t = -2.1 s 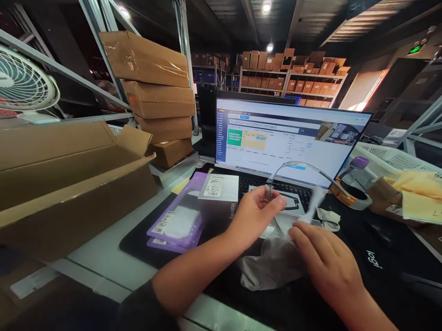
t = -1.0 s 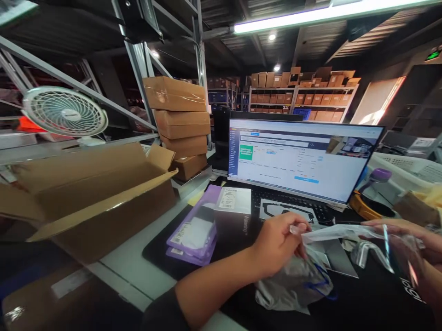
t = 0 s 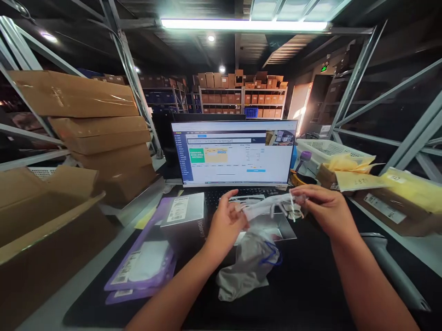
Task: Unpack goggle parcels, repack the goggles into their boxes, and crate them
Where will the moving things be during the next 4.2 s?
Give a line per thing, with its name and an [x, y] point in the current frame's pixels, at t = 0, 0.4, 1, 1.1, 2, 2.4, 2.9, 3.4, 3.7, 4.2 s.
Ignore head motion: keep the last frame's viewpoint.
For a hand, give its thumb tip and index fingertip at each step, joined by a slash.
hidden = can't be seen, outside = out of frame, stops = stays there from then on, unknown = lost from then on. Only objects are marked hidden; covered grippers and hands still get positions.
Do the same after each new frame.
clear goggles: [269, 204] [297, 192] [312, 210] [317, 235] [283, 285] [279, 280] [264, 291] [256, 290] [258, 285] [263, 293]
grey drawstring pouch: [247, 267] [263, 258] [260, 254] [260, 253] [245, 248] [240, 245] [232, 246] [229, 256] [231, 269] [237, 289]
left hand: [250, 210]/[242, 196] [255, 256]/[254, 251] [242, 247]/[261, 243] [245, 257]/[249, 236] [243, 267]/[251, 268] [245, 278]/[248, 278] [231, 263]/[233, 268] [226, 289]/[230, 308] [221, 265]/[223, 279] [241, 268]/[247, 278]
right hand: [295, 198]/[292, 195] [317, 189]/[319, 183] [339, 208]/[337, 200] [347, 235]/[344, 226] [320, 320]/[314, 315] [307, 311]/[305, 310] outside [288, 326]/[276, 316] outside/[282, 317] outside/[281, 318]

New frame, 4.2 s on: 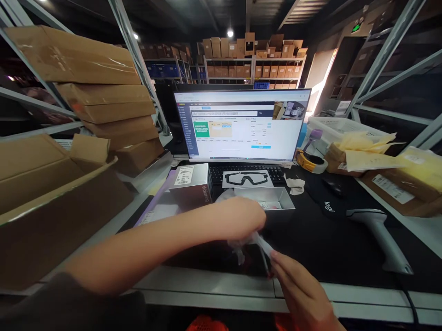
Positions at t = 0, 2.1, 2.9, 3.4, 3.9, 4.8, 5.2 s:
clear goggles: [257, 246] [231, 244] [238, 240] [243, 238] [240, 245] [244, 251] [246, 243]
grey drawstring pouch: [233, 241] [213, 226] [232, 204] [230, 217] [224, 221] stops
left hand: [238, 227]/[243, 234] [194, 259]/[199, 272] [236, 236]/[238, 247] [216, 226]/[223, 207] [211, 246]/[220, 241] [228, 238]/[221, 248] [219, 250]/[224, 248]
right hand: [280, 286]/[270, 264] [255, 276]/[239, 261] [256, 272]/[241, 260] [264, 257]/[254, 253] [257, 264]/[248, 261] [256, 271]/[248, 271] [260, 256]/[254, 252]

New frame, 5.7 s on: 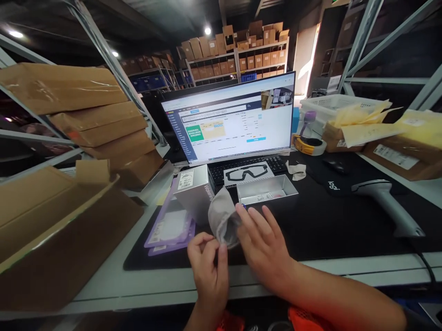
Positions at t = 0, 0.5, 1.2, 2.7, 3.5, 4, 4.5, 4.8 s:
grey drawstring pouch: [223, 218] [212, 220] [229, 219] [254, 214] [279, 227] [263, 230] [251, 239] [245, 244]
black zippered goggle case: [252, 234] [252, 234] [252, 234] [252, 234] [252, 234] [252, 234] [250, 259] [247, 260]
left hand: [221, 245]/[225, 247] [198, 238]/[206, 245] [207, 235]/[213, 245] [239, 242]/[233, 217] [261, 247]/[270, 241] [257, 248]/[252, 233] [246, 265]/[252, 266] [245, 271]/[246, 262]
right hand: [244, 236]/[236, 226] [219, 242]/[216, 222] [243, 241]/[252, 235] [291, 211]/[274, 216] [320, 193]/[312, 185] [283, 239]/[261, 217] unknown

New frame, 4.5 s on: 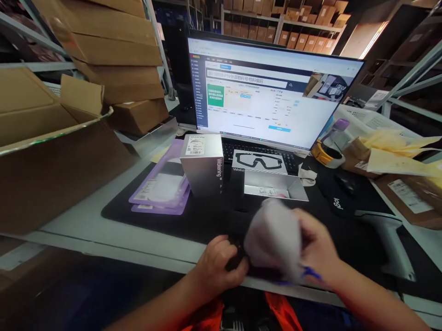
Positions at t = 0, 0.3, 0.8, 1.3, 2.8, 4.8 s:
grey drawstring pouch: [247, 231] [237, 233] [254, 238] [267, 234] hidden hidden
black zippered goggle case: [252, 259] [256, 258] [259, 249] [265, 247] [259, 255] [368, 227]
white inner box tray: [275, 187] [275, 187] [275, 187] [275, 187] [275, 187] [275, 211]
left hand: [237, 256]/[243, 259] [236, 264]/[238, 254] [251, 272]/[236, 242] [260, 263]/[265, 219] [244, 268]/[245, 232] [246, 223]/[246, 234]

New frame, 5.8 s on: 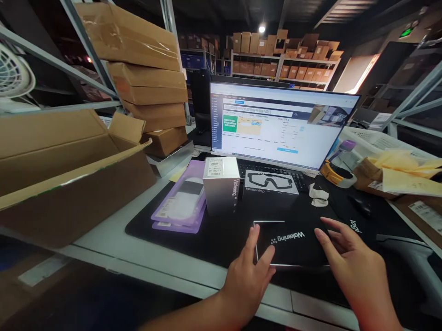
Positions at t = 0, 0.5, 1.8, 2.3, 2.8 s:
black zippered goggle case: [291, 244] [287, 240] [295, 241] [355, 246] [341, 268]
white inner box tray: [291, 246] [294, 245] [298, 251] [344, 249] [345, 271]
box sleeve with goggle picture: [222, 183] [222, 183] [226, 180] [244, 212] [267, 254]
left hand: [269, 264]/[271, 248] [267, 258]/[271, 237] [235, 189]/[235, 152] unknown
right hand: [320, 231]/[323, 222] [325, 228]/[313, 222] [319, 274]/[324, 225] [365, 287]/[376, 243] [359, 308]/[350, 239]

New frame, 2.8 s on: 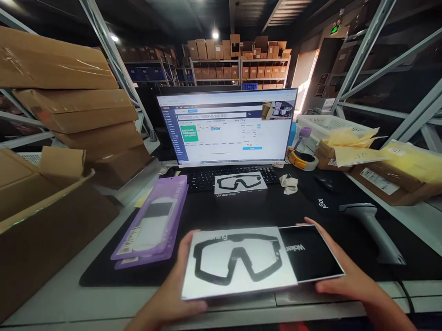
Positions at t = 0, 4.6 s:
box sleeve with goggle picture: [238, 262] [234, 220]
purple plastic packet: [152, 219] [163, 219]
left hand: [195, 301]/[192, 229] [154, 226]/[146, 232]

